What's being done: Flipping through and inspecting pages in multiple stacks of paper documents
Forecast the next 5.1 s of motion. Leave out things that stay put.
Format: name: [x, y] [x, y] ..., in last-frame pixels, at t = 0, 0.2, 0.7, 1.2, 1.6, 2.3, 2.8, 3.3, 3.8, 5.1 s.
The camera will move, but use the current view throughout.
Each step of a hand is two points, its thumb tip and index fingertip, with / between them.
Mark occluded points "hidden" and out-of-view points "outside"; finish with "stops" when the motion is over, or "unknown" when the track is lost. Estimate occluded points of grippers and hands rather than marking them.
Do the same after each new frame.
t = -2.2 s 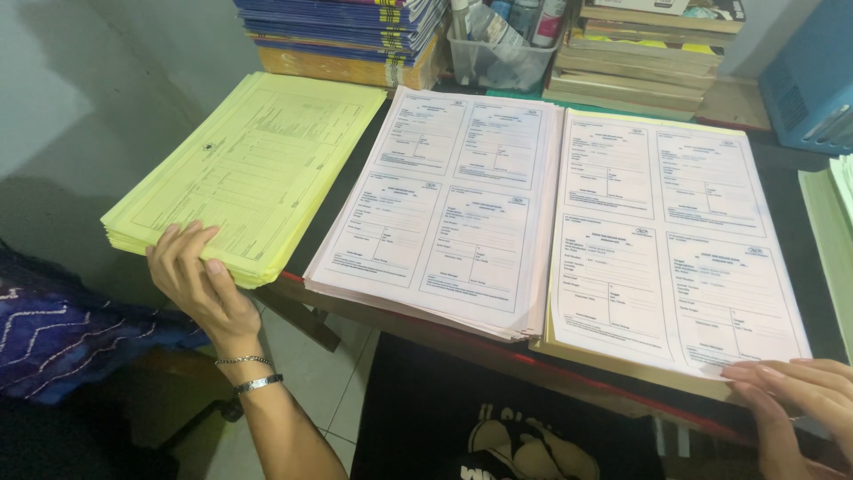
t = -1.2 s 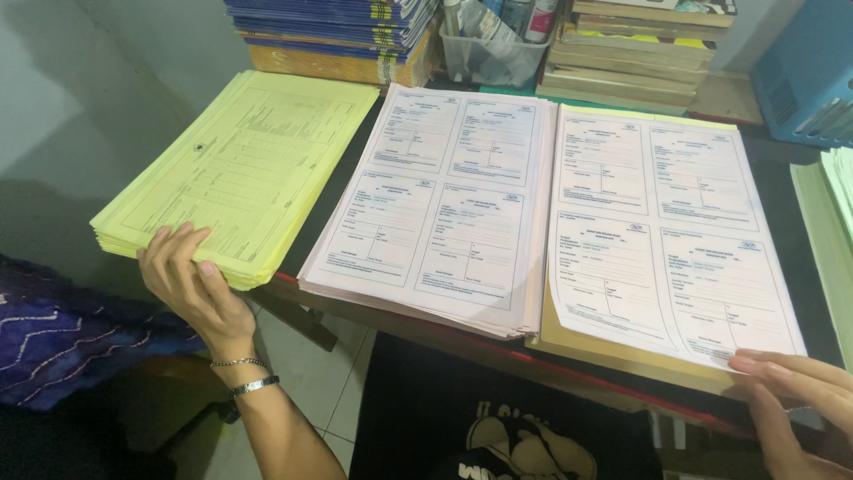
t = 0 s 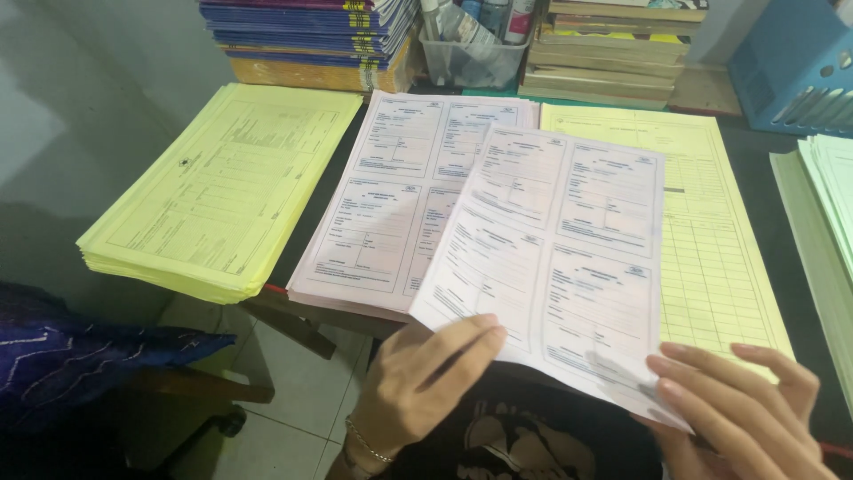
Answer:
pink sheet with four receipt panels: [553, 253] [469, 217] [423, 191] stops
yellow sheet with grid table: [706, 227] [706, 227] [706, 227] [706, 227] [706, 227] [706, 227] [706, 227] [650, 227] [656, 238] [406, 240]
left hand: [491, 341]/[497, 332] [406, 306]/[409, 297] [364, 288]/[375, 269] [357, 292]/[374, 278] [374, 315]/[369, 275] [352, 265]/[349, 244] [323, 259]/[344, 243] [320, 258]/[341, 244] [417, 304]/[413, 287] [332, 291]/[329, 286]
right hand: [646, 405]/[658, 382] [715, 370]/[725, 343] [717, 351]/[716, 335] [720, 350]/[715, 341] [714, 350]/[713, 342] [697, 372]/[692, 348] [701, 368]/[687, 346] [722, 361]/[695, 354] [752, 374]/[743, 370] [697, 365]/[703, 347]

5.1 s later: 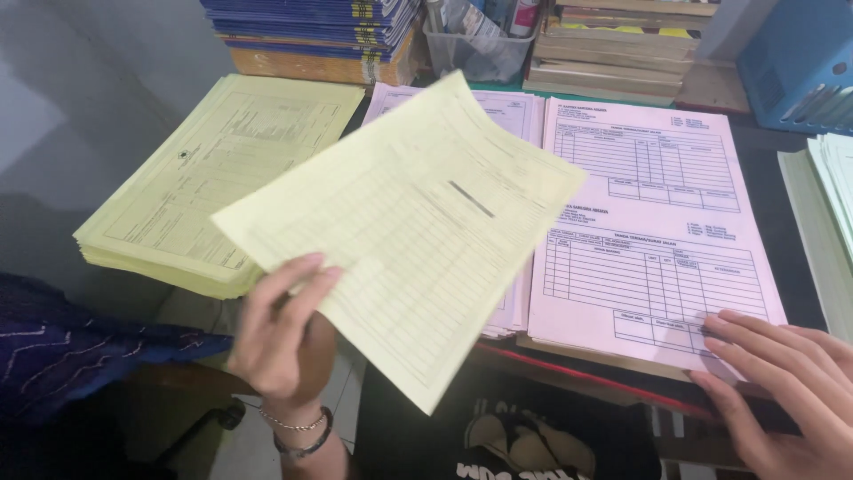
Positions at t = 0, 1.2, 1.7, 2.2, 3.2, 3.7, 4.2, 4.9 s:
yellow sheet with grid table: [407, 233] [213, 175] [211, 171] [220, 171] stops
pink sheet with two tables: [649, 224] [649, 224] [649, 224] [649, 224] [652, 234] [643, 243] [568, 255] [428, 208]
yellow form with black emblem: hidden hidden hidden hidden [640, 115] [640, 115] [640, 115] [656, 219]
left hand: [332, 283]/[329, 278] [163, 282]/[165, 246] [194, 274]/[208, 247] [196, 275]/[215, 248] [209, 273]/[224, 244] [419, 324]/[412, 306] [476, 324]/[475, 313] [344, 284]/[354, 277]
right hand: [698, 362]/[704, 345] [699, 362]/[702, 342] [696, 362]/[700, 341] [691, 364]/[698, 343] [741, 370]/[718, 368] [750, 378]/[729, 375] [680, 410]/[697, 350] [724, 359]/[705, 342]

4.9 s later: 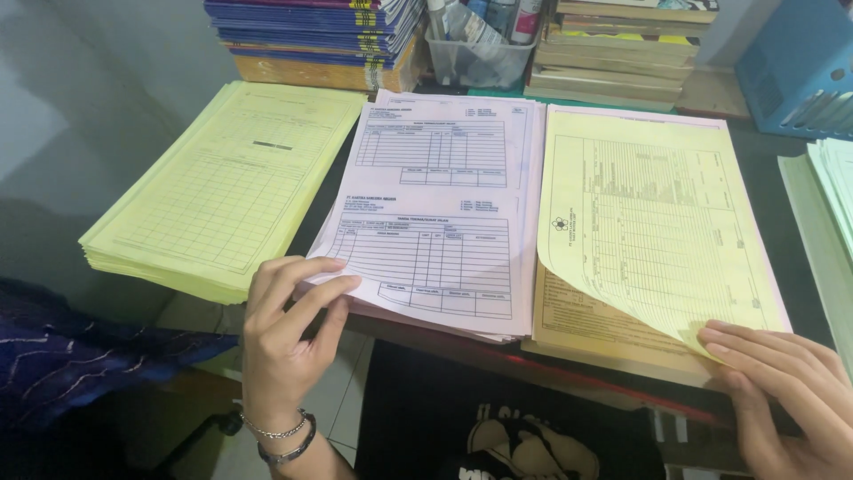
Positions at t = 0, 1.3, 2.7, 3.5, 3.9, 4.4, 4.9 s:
yellow form with black emblem: [656, 224] [654, 225] [655, 226] [654, 225] [654, 225] [633, 250] [545, 280]
left hand: [347, 288]/[356, 281] [348, 272]/[356, 239] [352, 273]/[357, 242] [351, 273]/[357, 242] [350, 273]/[358, 242] [450, 336]/[430, 310] [468, 340]/[468, 326]
right hand: [726, 364]/[707, 347] [726, 355]/[706, 350] [723, 357]/[704, 350] [713, 356]/[701, 349] [716, 356]/[702, 346] [698, 406]/[684, 385] [637, 405]/[648, 372]

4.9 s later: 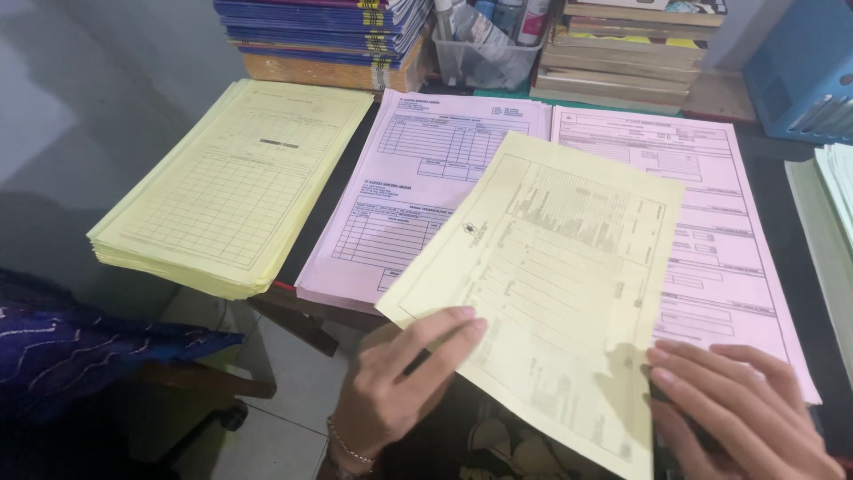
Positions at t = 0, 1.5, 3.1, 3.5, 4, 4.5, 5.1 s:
yellow form with black emblem: [553, 280] [221, 184] [227, 177] stops
pink form with dense dark print: [720, 240] [720, 240] hidden [663, 237] [620, 258] [459, 209] [435, 212]
left hand: [475, 339]/[475, 325] [214, 288]/[226, 256] [212, 282]/[221, 249] [382, 307]/[377, 281] [555, 361]/[556, 370] [402, 299]/[400, 292] [387, 312]/[381, 285]
right hand: [643, 408]/[654, 374] [707, 357]/[704, 345] unknown

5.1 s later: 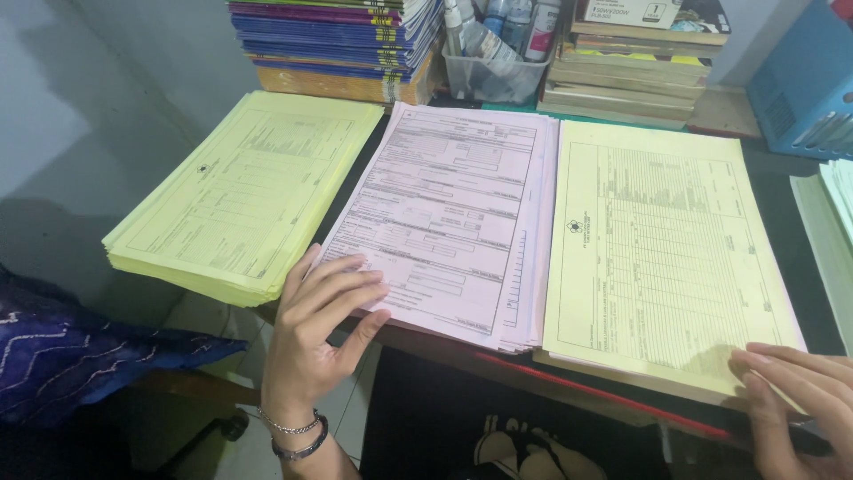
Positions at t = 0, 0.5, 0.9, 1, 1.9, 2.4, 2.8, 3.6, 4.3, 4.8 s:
yellow form with black emblem: [665, 245] [665, 245] [668, 249] [668, 249] [639, 282] [594, 301] [457, 246] [221, 190] [254, 191] [247, 188]
left hand: [390, 316]/[385, 290] [359, 280]/[356, 258] [368, 276]/[367, 257] [371, 276]/[370, 258] [552, 397]/[558, 380] [511, 390]/[524, 375] [381, 320]/[368, 305] [190, 273]/[190, 265] [218, 288]/[220, 252] [219, 281]/[228, 255]
right hand: [747, 379]/[740, 354] [740, 389]/[719, 367] [771, 377]/[741, 374] [772, 377]/[742, 378] [659, 440]/[658, 413] [642, 470]/[649, 416] [753, 393]/[755, 367] [756, 365]/[771, 349] [743, 364]/[748, 345] [718, 366]/[718, 350]

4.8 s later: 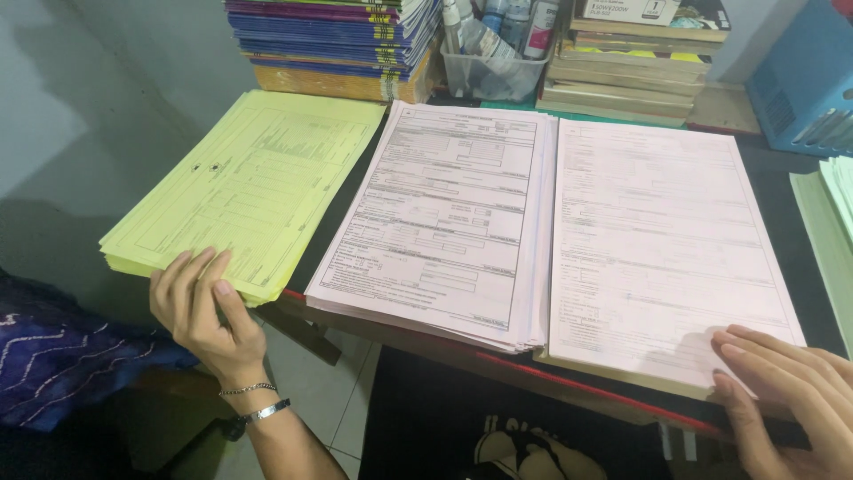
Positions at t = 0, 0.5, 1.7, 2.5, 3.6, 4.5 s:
pink form with faint print: [665, 245] [665, 245] [670, 249] hidden [489, 242] [444, 216]
left hand: [219, 281]/[228, 254] [224, 282]/[225, 253] [230, 285]/[226, 252] [248, 302]/[234, 269] [388, 303]/[387, 292] [351, 284]/[365, 268]
right hand: [721, 367]/[721, 350] [723, 367]/[719, 351] [784, 417]/[751, 375] unknown

